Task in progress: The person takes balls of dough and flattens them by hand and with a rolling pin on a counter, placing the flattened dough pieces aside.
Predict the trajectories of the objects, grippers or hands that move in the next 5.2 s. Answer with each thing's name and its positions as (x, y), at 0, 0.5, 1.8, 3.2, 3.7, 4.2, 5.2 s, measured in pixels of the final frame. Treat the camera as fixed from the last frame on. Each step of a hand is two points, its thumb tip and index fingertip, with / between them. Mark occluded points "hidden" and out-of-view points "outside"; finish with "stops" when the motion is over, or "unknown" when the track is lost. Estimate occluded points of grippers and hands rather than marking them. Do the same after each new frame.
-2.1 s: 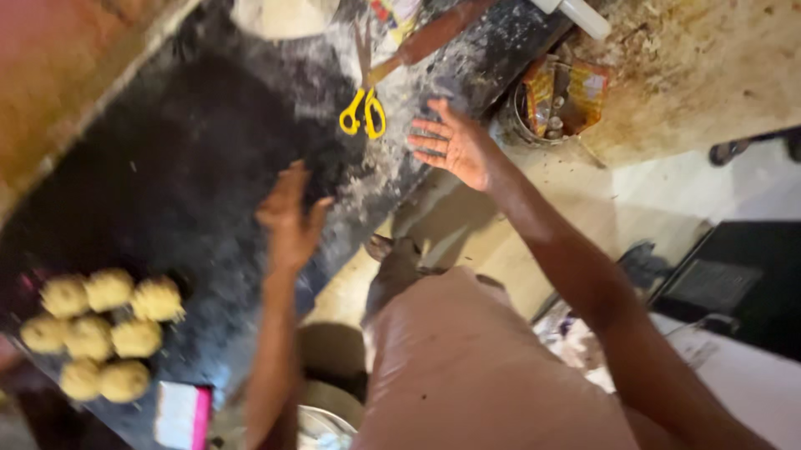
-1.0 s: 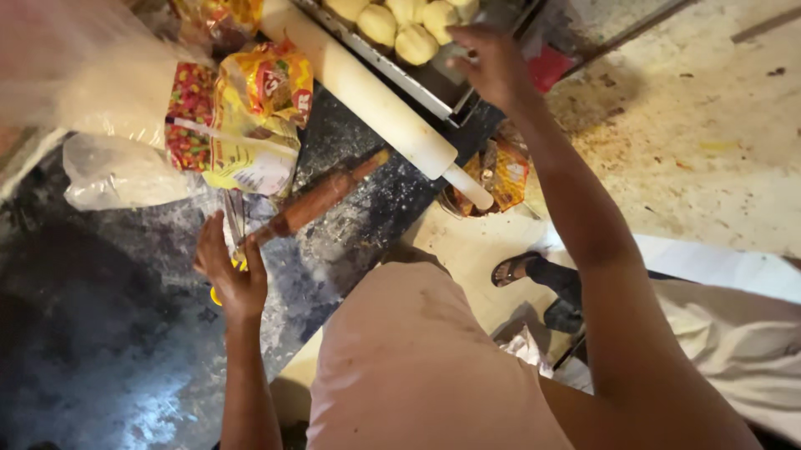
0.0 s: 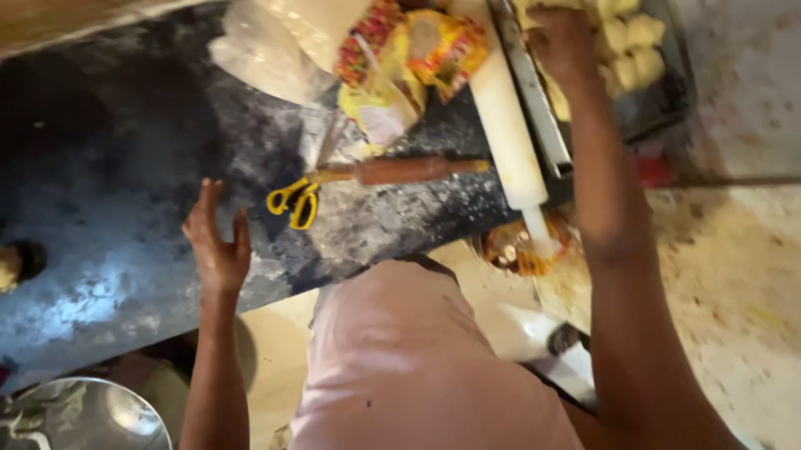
brown wooden rolling pin: (400, 169) (400, 169) (50, 245) (19, 238) stops
smooth pale dough piece: (557, 51) (526, 10) (47, 136) stops
clear plastic flour bag: (265, 55) (265, 55) (233, 18) (198, 1) (106, 5) (130, 42) outside
left hand: (233, 209)/(195, 183) (322, 240)/(314, 210) (92, 259)/(49, 252) outside (64, 33)/outside (131, 73)/(107, 37) outside
right hand: (537, 29)/outside (528, 19)/outside (246, 44)/outside unknown

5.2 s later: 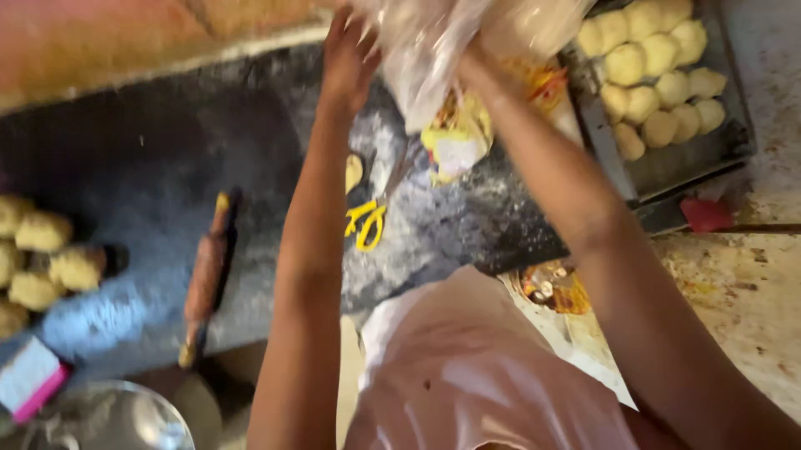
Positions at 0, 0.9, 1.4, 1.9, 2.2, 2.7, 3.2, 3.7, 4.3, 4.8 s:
brown wooden rolling pin: (206, 278) (155, 266) (118, 252) (121, 254) (120, 249) (120, 247) (125, 246) (149, 235) (185, 246) (179, 304)
smooth pale dough piece: (350, 172) (350, 172) (350, 172) (287, 200) (243, 220) (244, 206) (199, 226) (196, 235) stops
clear plastic flour bag: (419, 50) (96, 163) stops
left hand: (356, 32)/(345, 14) (172, 286)/(135, 283) (127, 270)/(97, 265) (129, 270)/(100, 262) (130, 268)/(102, 260) (131, 267)/(99, 260) (137, 269)/(101, 260) (155, 254)/(134, 232) (185, 261)/(156, 239) (162, 316)/(151, 293)

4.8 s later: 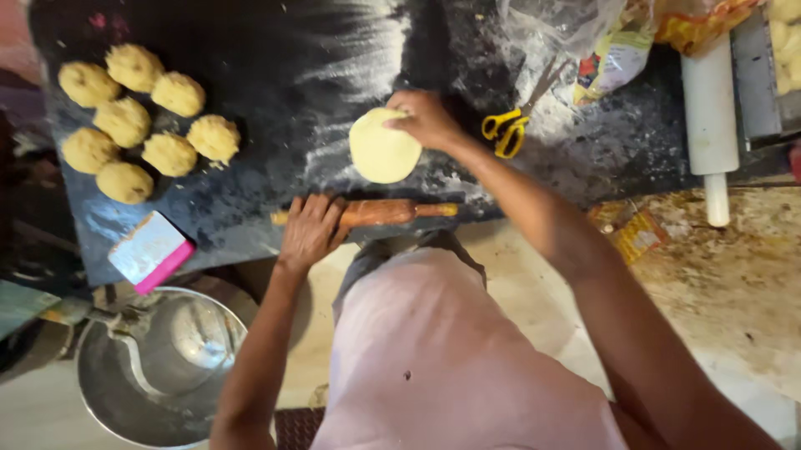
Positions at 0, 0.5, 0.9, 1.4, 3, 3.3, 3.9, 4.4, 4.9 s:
brown wooden rolling pin: (367, 214) (352, 207) (353, 192) (356, 103) (355, 90) (364, 144) (368, 217) (359, 146) (355, 98)
smooth pale dough piece: (384, 145) (382, 69) (363, 121) (363, 121) (363, 121) (363, 121) (353, 150) (349, 115) (349, 115)
left hand: (348, 223)/(341, 199) (339, 224)/(320, 200) (348, 209)/(324, 187) (327, 72)/(294, 48) (324, 72)/(281, 47) (355, 163)/(313, 138) (349, 232)/(337, 208) (337, 170)/(318, 150) (315, 88)/(285, 56)
right hand: (387, 117)/(392, 97) (395, 73)/(385, 62) (401, 105)/(405, 85) (398, 36)/(404, 38) (409, 53)/(405, 49) (411, 107)/(409, 103) (344, 131)/(341, 107) (396, 105)/(398, 101) (409, 52)/(411, 51)

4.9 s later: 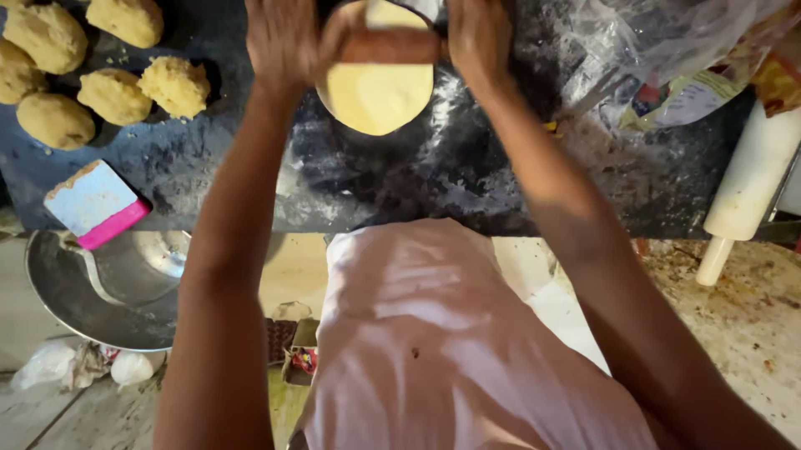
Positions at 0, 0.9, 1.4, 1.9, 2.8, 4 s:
brown wooden rolling pin: (379, 48) (366, 186) (377, 78) (374, 48) (370, 38) (323, 163)
smooth pale dough piece: (376, 69) (345, 98) (373, 76) (373, 76) (373, 76) outside
left hand: (336, 24)/outside (336, 208)/(325, 175) (345, 97)/(314, 78) (341, 55)/(313, 1) (329, 15)/(299, 2) (288, 182)/(270, 144)
right hand: (453, 7)/(456, 5) (359, 66)/(361, 39) (437, 44)/(443, 48) (452, 11)/(451, 15) (440, 2)/outside (363, 40)/outside

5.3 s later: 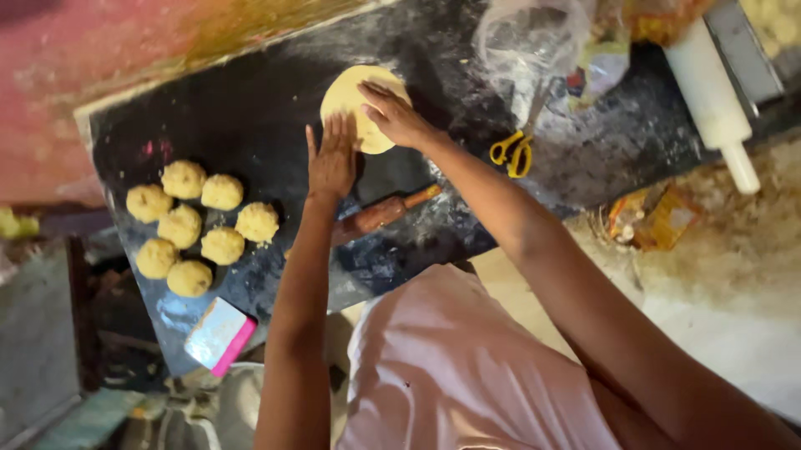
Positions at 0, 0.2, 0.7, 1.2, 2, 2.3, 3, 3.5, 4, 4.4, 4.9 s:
brown wooden rolling pin: (368, 220) (368, 220) (379, 201) (356, 228) (323, 217) (332, 215) stops
smooth pale dough piece: hidden hidden hidden hidden (408, 159) (414, 168) stops
rough yellow filling ball: (257, 222) (257, 222) (257, 222) (257, 222) (257, 222) (246, 212) (260, 220) (264, 222) (275, 227) (266, 205) (271, 213)
left hand: (352, 149)/(344, 120) (361, 155)/(347, 125) (402, 214)/(380, 184) (367, 241)/(351, 217) (321, 236)/(285, 218) (272, 216)/(234, 188) (276, 193)/(268, 179) (290, 186)/(268, 159) (282, 169)/(265, 141) (295, 193)/(257, 176) (290, 210)/(259, 196)
right hand: (365, 113)/(360, 86) (425, 94)/(417, 77) (763, 12)/(763, 17) (704, 4)/outside (417, 176)/(395, 158) (405, 191)/(402, 154) stops

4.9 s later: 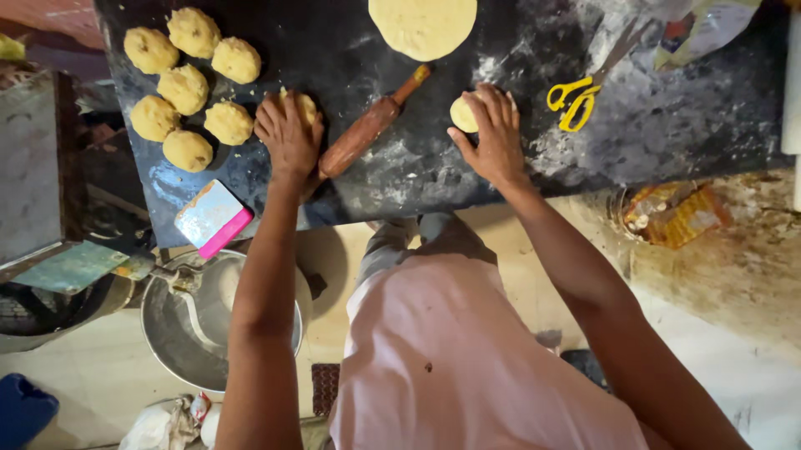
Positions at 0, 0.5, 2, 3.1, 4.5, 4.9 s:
brown wooden rolling pin: (360, 136) (360, 136) (387, 120) (464, 161) (472, 152) (477, 155)
smooth pale dough piece: (472, 112) (498, 113) (509, 101) (487, 113) stops
rough yellow filling ball: (297, 112) (322, 98) (456, 11) (456, 11) outside outside
left hand: (319, 114)/(288, 88) (347, 103)/(321, 66) (393, 145)/(357, 134) (456, 175)/(436, 137) (502, 13)/outside (501, 8)/outside
right hand: (451, 131)/(467, 92) (489, 130)/(486, 97) (486, 105)/(484, 88) (527, 135)/(533, 125) (496, 160)/(523, 137) (509, 162)/(532, 140)

